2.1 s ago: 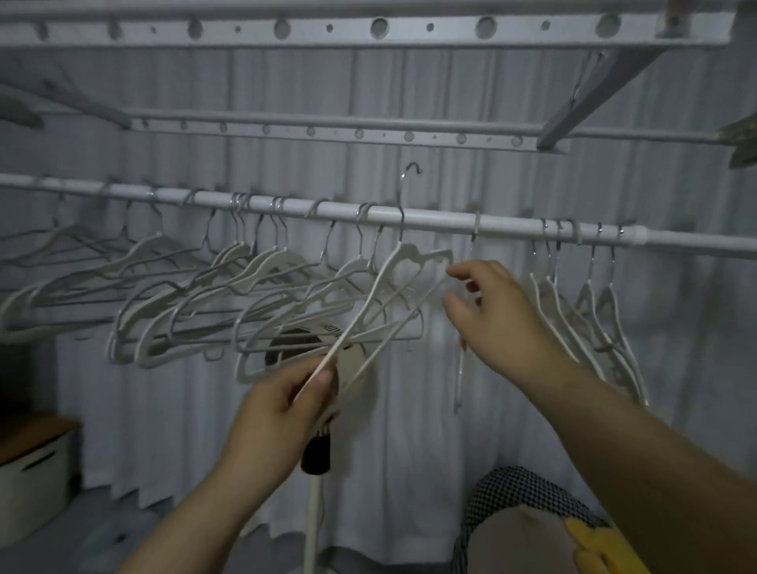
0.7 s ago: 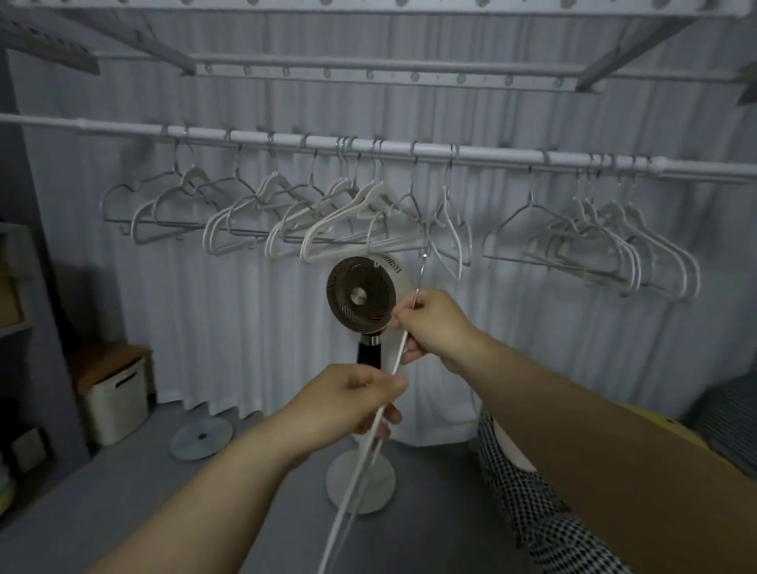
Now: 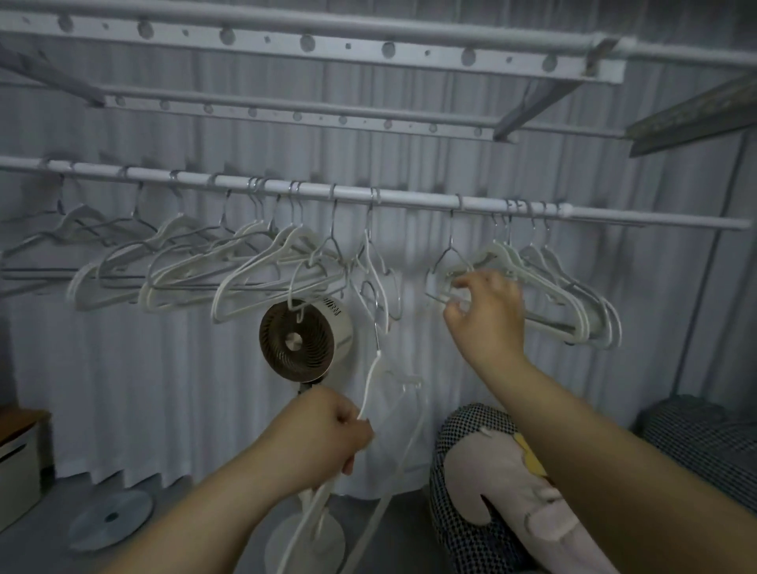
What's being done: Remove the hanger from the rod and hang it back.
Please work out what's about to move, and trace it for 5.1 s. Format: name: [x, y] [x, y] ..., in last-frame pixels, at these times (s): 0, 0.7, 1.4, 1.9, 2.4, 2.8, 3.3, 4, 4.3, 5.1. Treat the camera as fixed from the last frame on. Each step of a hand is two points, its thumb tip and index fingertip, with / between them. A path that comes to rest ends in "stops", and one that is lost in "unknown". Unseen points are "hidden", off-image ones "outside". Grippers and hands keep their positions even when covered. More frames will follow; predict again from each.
white plastic hanger: [367, 456] [417, 325] [417, 298] [421, 290] [430, 281] [430, 281] [430, 281] [430, 281] [443, 272] [439, 277]
white plastic hanger: [375, 284] [375, 284] [375, 284] [375, 284] [375, 284] [375, 284] [375, 284] [352, 273] [359, 267] [341, 257]
gray wire hanger: [455, 284] [471, 290] [477, 289] [477, 284] [467, 290] [470, 288] [439, 278] stops
gray wire hanger: [373, 278] [373, 278] [373, 278] [373, 278] [373, 278] [373, 278] [373, 278] [385, 281] [408, 281] [404, 282]
left hand: [367, 416]/[351, 459] [440, 280]/[447, 297] [434, 267]/[439, 275] [441, 255]/[443, 265] [434, 254]/[424, 265] [367, 267]/[348, 247] [350, 287]/[358, 282] [338, 284]/[337, 270] [335, 284]/[350, 288] [311, 266]/[327, 265]
right hand: [453, 299]/[456, 280] [497, 297]/[488, 275] [510, 281]/[496, 266] [503, 284]/[490, 268] [496, 294]/[484, 276] [477, 292]/[471, 285] [368, 261]/[371, 249] [402, 278]/[403, 262] [431, 285]/[427, 281] [427, 283]/[419, 287]

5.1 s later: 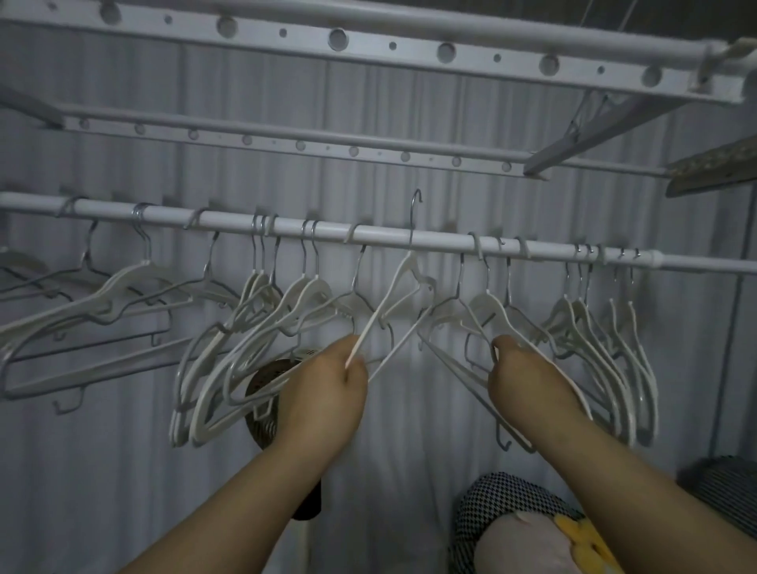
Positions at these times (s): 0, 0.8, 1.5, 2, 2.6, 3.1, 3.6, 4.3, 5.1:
white plastic hanger: [515, 349] [510, 351] [510, 351] [510, 351] [510, 351] [510, 351] [498, 352] [495, 342] [493, 345]
white plastic hanger: [384, 325] [277, 380] outside outside outside [352, 453] [385, 393] [395, 356] [391, 353]
left hand: [350, 345]/[372, 341] [103, 382]/[110, 406] outside outside [344, 557]/[386, 535] [345, 407]/[390, 377] [383, 346]/[401, 336] [397, 322]/[402, 327] [406, 329]/[402, 321]
right hand: [507, 361]/[494, 365] [393, 334]/[410, 285] [376, 449]/[376, 464] [453, 461]/[444, 487] [459, 391]/[456, 380] [465, 362]/[468, 320] [511, 369]/[503, 329] [516, 358]/[503, 328] [511, 371]/[499, 328]

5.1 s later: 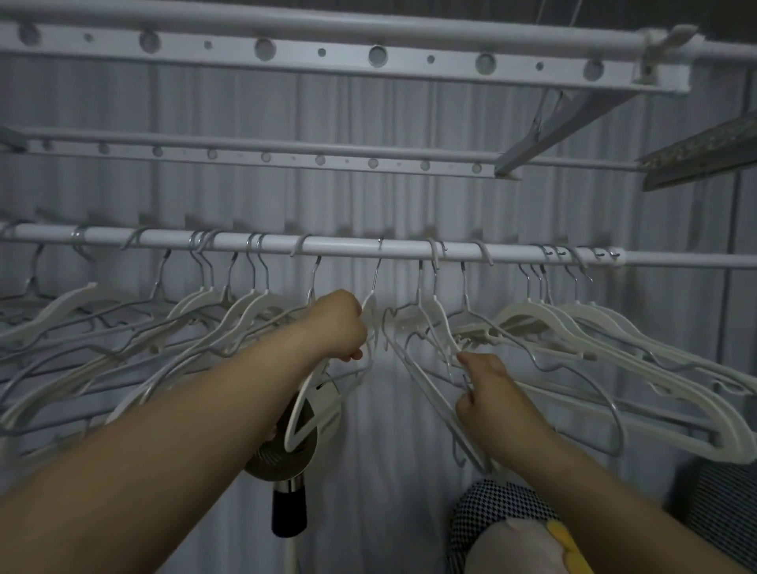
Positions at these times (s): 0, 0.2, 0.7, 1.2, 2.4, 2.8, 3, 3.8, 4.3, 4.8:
white plastic hanger: [444, 355] [442, 353] [457, 351] [462, 358] stops
white plastic hanger: [343, 367] [344, 372] [391, 374] [403, 361] [403, 361] [403, 361] [403, 361] [403, 361] [399, 340] [395, 347]
white plastic hanger: [219, 353] [219, 353] [219, 353] [219, 353] [194, 379] [200, 372] [195, 373] [230, 356] [251, 345] [197, 364]
white plastic hanger: [206, 348] [206, 348] [206, 348] [206, 348] [197, 372] [203, 369] [199, 370] [216, 344] [230, 334] [222, 352]
gray wire hanger: [280, 362] [280, 362] [280, 362] [280, 362] [260, 364] [262, 367] [259, 368] [344, 374] [357, 375] [351, 374]
left hand: [354, 343]/[354, 334] [362, 346]/[365, 341] [400, 351]/[400, 336] [355, 339]/[368, 334] [175, 389]/[193, 369] [186, 394]/[211, 375] [185, 401]/[208, 389] [198, 388]/[185, 370] [208, 336]/[208, 342] [144, 365]/[133, 401]
right hand: [459, 383]/[450, 337] [456, 385]/[446, 344] [476, 394]/[461, 351] [467, 381]/[447, 360] [224, 348]/[278, 315] [231, 339]/[278, 329] [225, 332]/[264, 331] [330, 359]/[343, 327] [367, 360]/[363, 319] [331, 366]/[347, 320]

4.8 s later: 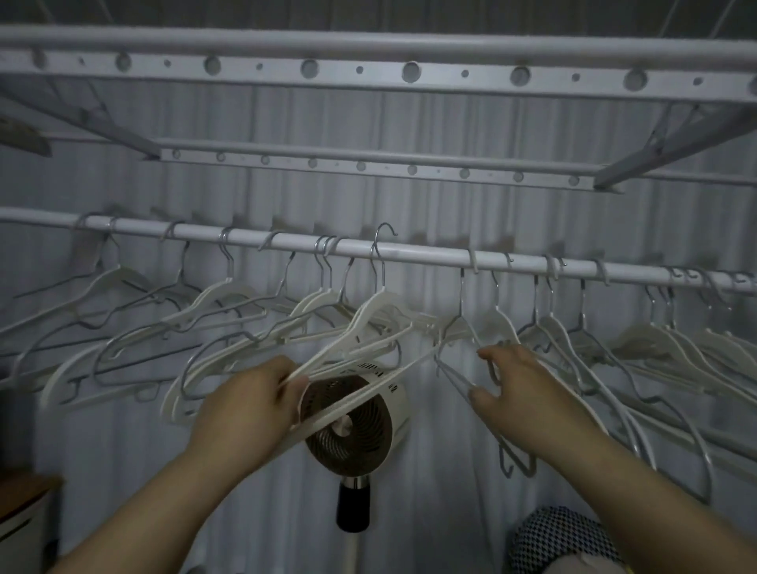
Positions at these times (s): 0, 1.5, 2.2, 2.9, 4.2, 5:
white plastic hanger: [349, 361] hidden outside [383, 562] [401, 387] [408, 372]
gray wire hanger: [479, 385] [484, 566] [484, 566] [500, 404] [478, 384] [478, 382]
right hand: [463, 375]/[472, 331] outside [301, 571]/outside [482, 410]/[469, 357] [505, 378]/[486, 363] [487, 381]/[476, 356]

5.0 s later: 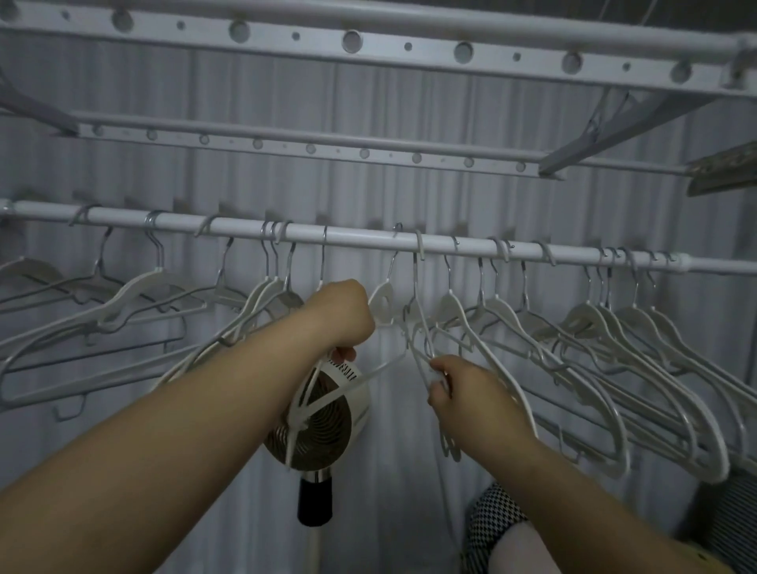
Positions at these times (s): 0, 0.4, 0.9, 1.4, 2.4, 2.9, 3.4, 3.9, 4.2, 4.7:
white plastic hanger: [471, 353] [467, 351] [467, 356] [450, 364] stops
white plastic hanger: [352, 361] [343, 364] [339, 370] [361, 363] [374, 353] [341, 351] stops
white plastic hanger: [313, 325] [313, 325] [313, 325] [311, 362] [287, 345] [182, 498] outside outside outside outside
gray wire hanger: [428, 367] [418, 363] [420, 362] [408, 356] stops
left hand: [346, 315]/[354, 332] [335, 339]/[346, 344] [350, 332]/[340, 347] [312, 389]/[299, 336] [215, 387]/[238, 365] outside unknown
right hand: [435, 365]/[425, 341] [437, 368]/[425, 344] [443, 364]/[438, 336] [350, 337]/[365, 291] [369, 385]/[367, 334] [270, 421]/[278, 366] outside outside outside [216, 466]/[227, 466]

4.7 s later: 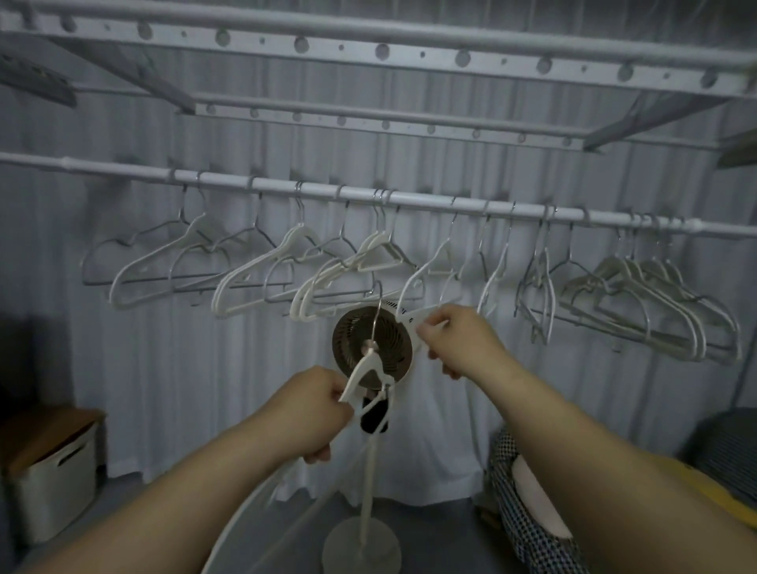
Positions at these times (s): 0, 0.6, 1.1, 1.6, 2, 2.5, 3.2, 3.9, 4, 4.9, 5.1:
white plastic hanger: [494, 284] [494, 284] [494, 284] [494, 284] [527, 283] [537, 289] [529, 287] stops
white plastic hanger: [428, 284] [427, 288] [446, 291] [473, 290] [480, 290] [480, 289] [472, 274] stops
white plastic hanger: [337, 438] [374, 347] [397, 321] [399, 294] [408, 279] [412, 285] [412, 276] [412, 276] [412, 276] [412, 276] [438, 280]
gray wire hanger: [467, 284] [467, 284] [467, 284] [485, 292] [493, 285] [498, 286] hidden hidden hidden hidden hidden
gray wire hanger: [392, 268] [392, 268] [392, 268] [392, 268] [392, 268] [392, 268] [392, 268] [382, 272] [379, 272] [404, 282] [424, 285]
pair of white plastic hangers: [343, 275] [343, 275] [343, 275] [343, 275] [343, 275] [343, 275] [343, 275] [359, 282] [364, 281] [377, 285] [368, 288]
left hand: [342, 398]/[356, 409] [372, 316]/[387, 323] [392, 299]/[406, 303] [414, 277]/[417, 280] [413, 260]/[417, 266] [422, 258]/[422, 264] [389, 223]/[393, 224] [356, 280]/[358, 270] [362, 285]/[356, 267] [391, 291]/[376, 269] [367, 291]/[365, 273]
right hand: [414, 323]/[414, 325] [417, 259]/[415, 259] [426, 269]/[435, 281] [481, 276]/[470, 268] [484, 279]/[476, 271] [488, 283]/[478, 274] [454, 247]/[438, 228] [367, 247]/[373, 235] [367, 251]/[377, 236] [406, 272]/[405, 245] [425, 274]/[423, 251]

